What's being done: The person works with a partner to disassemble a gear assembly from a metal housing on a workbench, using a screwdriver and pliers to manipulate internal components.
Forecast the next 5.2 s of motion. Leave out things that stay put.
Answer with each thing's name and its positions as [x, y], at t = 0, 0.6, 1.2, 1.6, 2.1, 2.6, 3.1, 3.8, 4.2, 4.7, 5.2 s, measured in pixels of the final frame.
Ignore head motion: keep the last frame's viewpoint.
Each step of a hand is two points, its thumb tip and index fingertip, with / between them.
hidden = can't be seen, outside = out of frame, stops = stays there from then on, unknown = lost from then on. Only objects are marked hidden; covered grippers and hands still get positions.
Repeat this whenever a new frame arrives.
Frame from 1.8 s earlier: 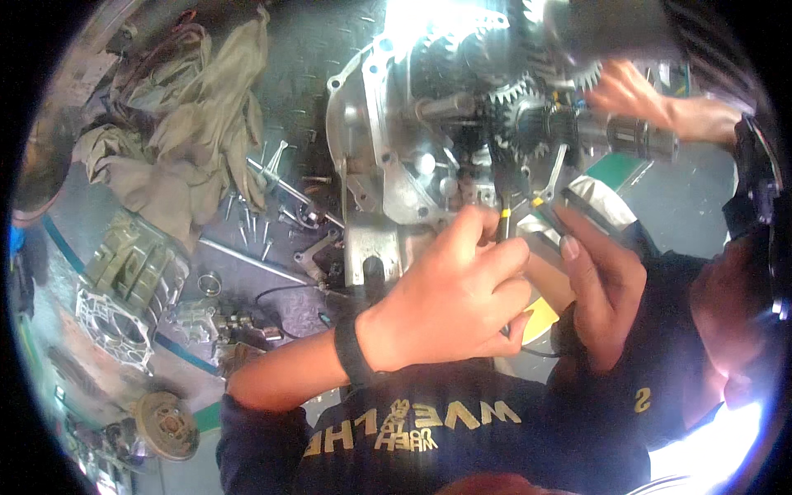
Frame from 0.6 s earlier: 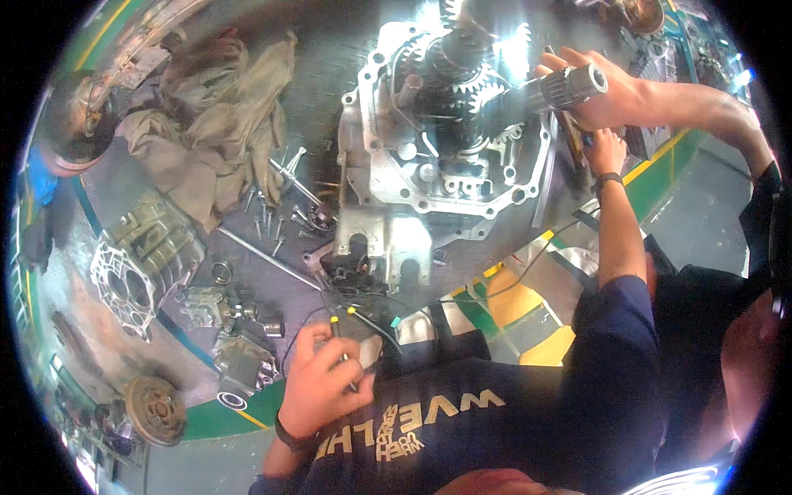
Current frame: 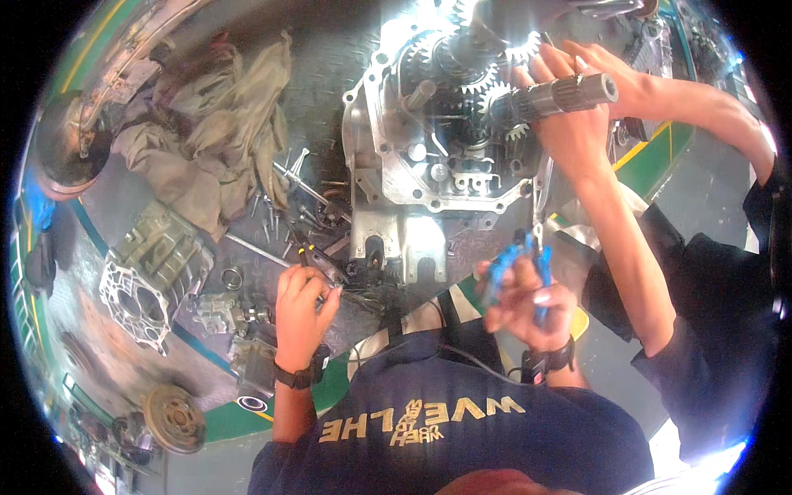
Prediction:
blue-handled long-nose pliers: [530, 250] [492, 214] [481, 169] [463, 159] [487, 176] [477, 172] [483, 160] [466, 166] [495, 190] [477, 172] [463, 160]
left hand: [336, 292]/[323, 295] [276, 254]/[272, 254] [281, 248]/[277, 246] [291, 254]/[288, 252] [379, 308]/[372, 298] [428, 286]/[421, 253] [461, 257]/[475, 202] [440, 253]/[447, 205] [475, 297]/[487, 249] [473, 272]/[474, 223] [446, 239]/[453, 194]
right hand: [553, 290]/[537, 284] [535, 265]/[475, 229] [518, 174]/[450, 186] [489, 173]/[438, 176] [509, 190]/[455, 194] [516, 182]/[439, 192] [525, 165]/[455, 176] [485, 174]/[443, 181] [511, 222]/[474, 220] [508, 177]/[456, 204] [489, 165]/[441, 176]

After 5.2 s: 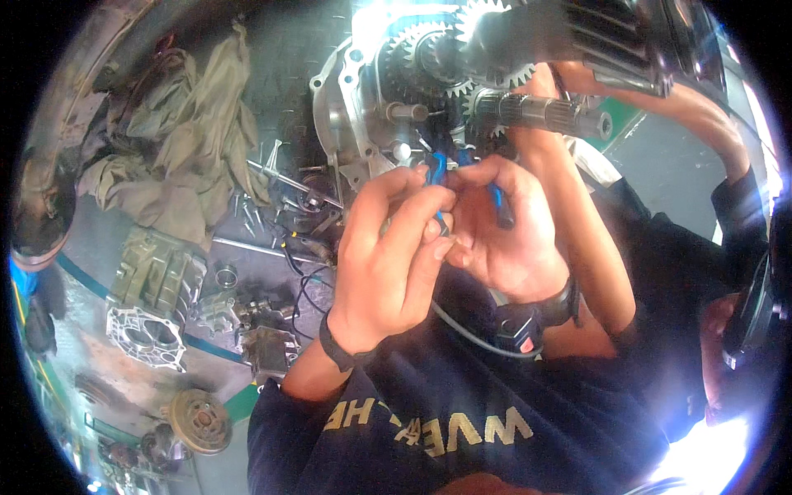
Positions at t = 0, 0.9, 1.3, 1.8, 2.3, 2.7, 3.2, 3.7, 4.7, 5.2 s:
blue-handled long-nose pliers: [450, 161] [459, 169] [485, 194] [466, 196] [453, 181] [461, 185] [448, 184] [454, 185] [510, 257] [503, 286]
long steel screwdriver rod: [272, 251] [272, 251] [272, 251] [272, 251] [272, 251] [272, 251] [272, 251] [272, 251] [272, 251] [263, 235]
left hand: [440, 240]/[442, 198] [471, 262]/[463, 219] [491, 288]/[484, 246] [467, 270]/[460, 237] [454, 248]/[442, 214] [461, 251]/[451, 219] [450, 251]/[443, 221] [454, 251]/[443, 217] [381, 307]/[365, 289] [255, 230]/[253, 237]
right hand: [475, 160]/[429, 179] [476, 184]/[442, 197] [492, 224]/[470, 222] [488, 207]/[441, 222] [468, 187]/[431, 207] [480, 191]/[439, 206] [457, 199]/[428, 211] [466, 191]/[424, 211] [513, 290]/[485, 266] [503, 311]/[486, 290]

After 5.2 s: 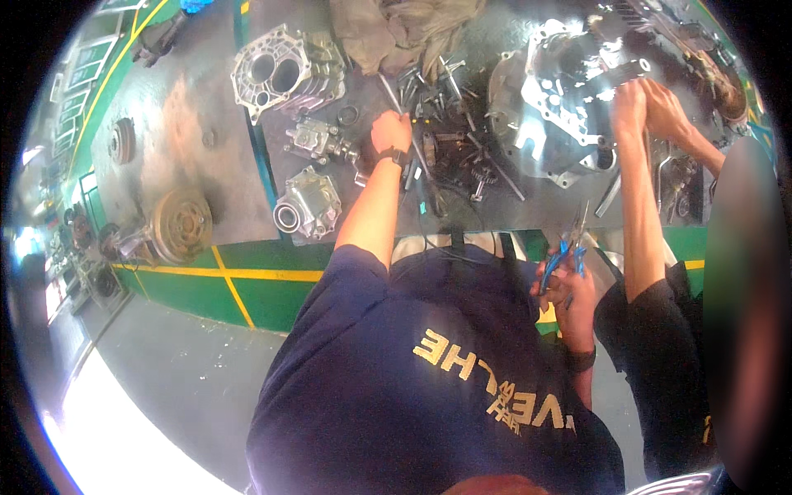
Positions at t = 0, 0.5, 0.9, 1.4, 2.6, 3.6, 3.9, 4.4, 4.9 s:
blue-handled long-nose pliers: [572, 247] [583, 233] [577, 226] [568, 220] [557, 212] [554, 207] [567, 211] [563, 207] [549, 213]
long steel screwdriver rod: [403, 121] [399, 61] [497, 105] [497, 79] [528, 59] [543, 58] [551, 85] [551, 66] [555, 63]
left hand: [402, 113]/[393, 120] [393, 105]/[395, 89] [425, 189]/[432, 170] [382, 84]/[437, 60] [477, 19]/[444, 3] [451, 5]/[491, 17] [448, 46]/[499, 49] [463, 14]/[482, 22] [493, 9]/[507, 28]
right hand: [561, 269]/[552, 251] [571, 259]/[562, 239] [565, 243]/[563, 227] [555, 241]/[559, 222] [541, 233]/[547, 214] [540, 229]/[546, 207] [551, 229]/[554, 207] [548, 228]/[551, 209] [534, 233]/[540, 211]

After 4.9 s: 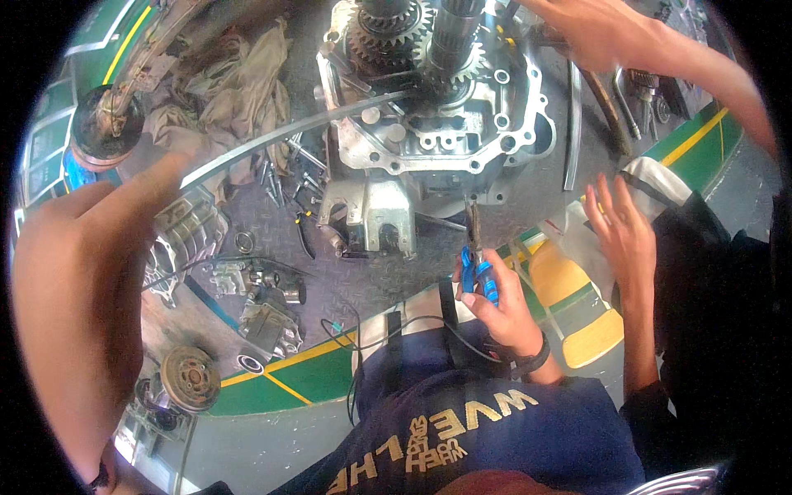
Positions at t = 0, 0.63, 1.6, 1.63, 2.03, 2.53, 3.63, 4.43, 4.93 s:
long steel screwdriver rod: [287, 130] [292, 120] [290, 132] [289, 132] [289, 134] [283, 154] [287, 152] [289, 140] [280, 143]
left hand: [124, 213]/[176, 177] [112, 210]/[177, 154] [113, 243]/[170, 176] [114, 247]/[168, 179] [115, 229]/[182, 152] [140, 264]/[169, 209] [134, 259]/[173, 186] [110, 245]/[166, 156] [94, 282]/[154, 174]

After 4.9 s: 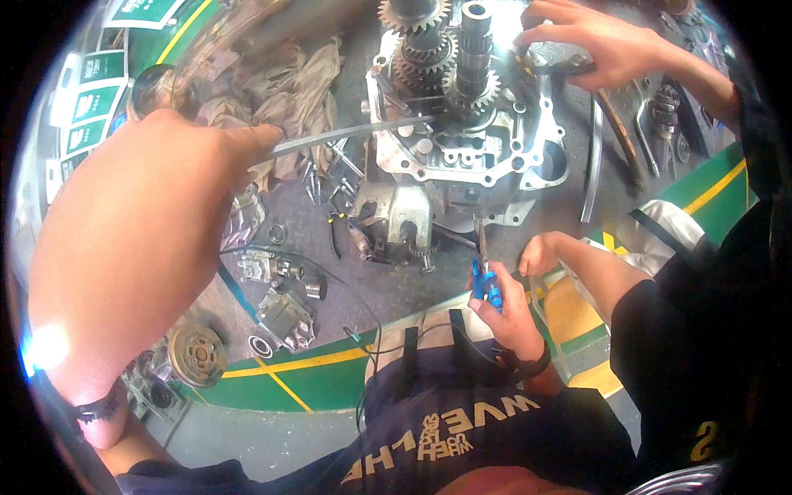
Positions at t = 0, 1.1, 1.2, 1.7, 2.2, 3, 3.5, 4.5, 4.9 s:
blue-handled long-nose pliers: [484, 270] [489, 273] [492, 280] [474, 283] [452, 288] [443, 282] [453, 294] [498, 287] [529, 320]
long steel screwdriver rod: [342, 132] [344, 147] [293, 133] [263, 240] [321, 267] [267, 268] [265, 264] [205, 436] outside
left hand: [176, 190]/[245, 133] [192, 215]/[240, 163] [122, 220]/[174, 150] [281, 328]/[281, 312] [328, 332]/[317, 313] [248, 310]/[241, 285] [246, 304]/[244, 286] [130, 411]/[183, 394] outside/[250, 481]
right hand: [473, 302]/[477, 271] [477, 307]/[484, 277] [481, 314]/[490, 283] [467, 309]/[481, 276] [446, 325]/[459, 289] [437, 315]/[454, 281] [447, 318]/[468, 302] [488, 301]/[499, 295] [498, 327]/[509, 314]

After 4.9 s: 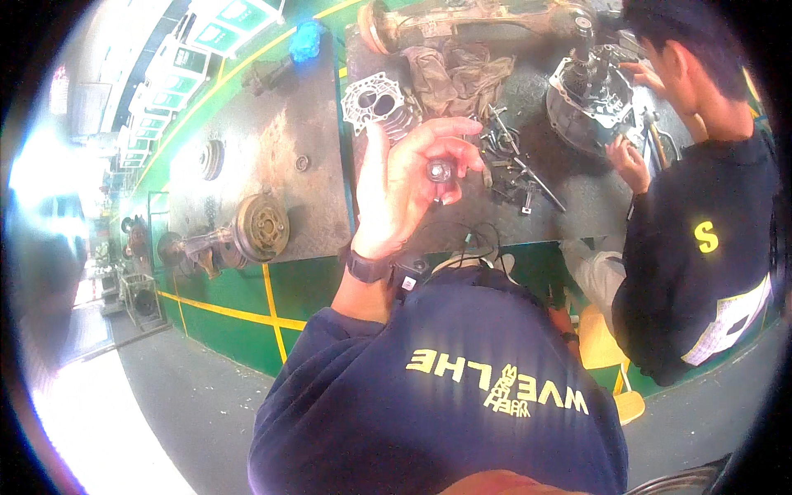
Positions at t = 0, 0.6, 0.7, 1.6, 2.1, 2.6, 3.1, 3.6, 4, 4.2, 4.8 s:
blue-handled long-nose pliers: [568, 307] [562, 294] [561, 291] [594, 207] [593, 202] stops
long steel screwdriver rod: [439, 172] [403, 160] [417, 155] [444, 129] [412, 149] [413, 148] [416, 145] [416, 145] [412, 145] stops
left hand: [357, 115]/[471, 126] [399, 122]/[424, 134] [415, 117]/[435, 130] [407, 123]/[411, 129] [333, 131]/[348, 141] [339, 132]/[352, 141] [346, 118]/[358, 126] [350, 118]/[361, 127] [348, 121]/[359, 130] [345, 122]/[358, 131] [342, 129]/[354, 137]
right hand: [543, 305]/[551, 302] [537, 299]/[542, 306] [550, 299]/[555, 307] [586, 203]/[605, 211] [585, 198]/[605, 207] stops

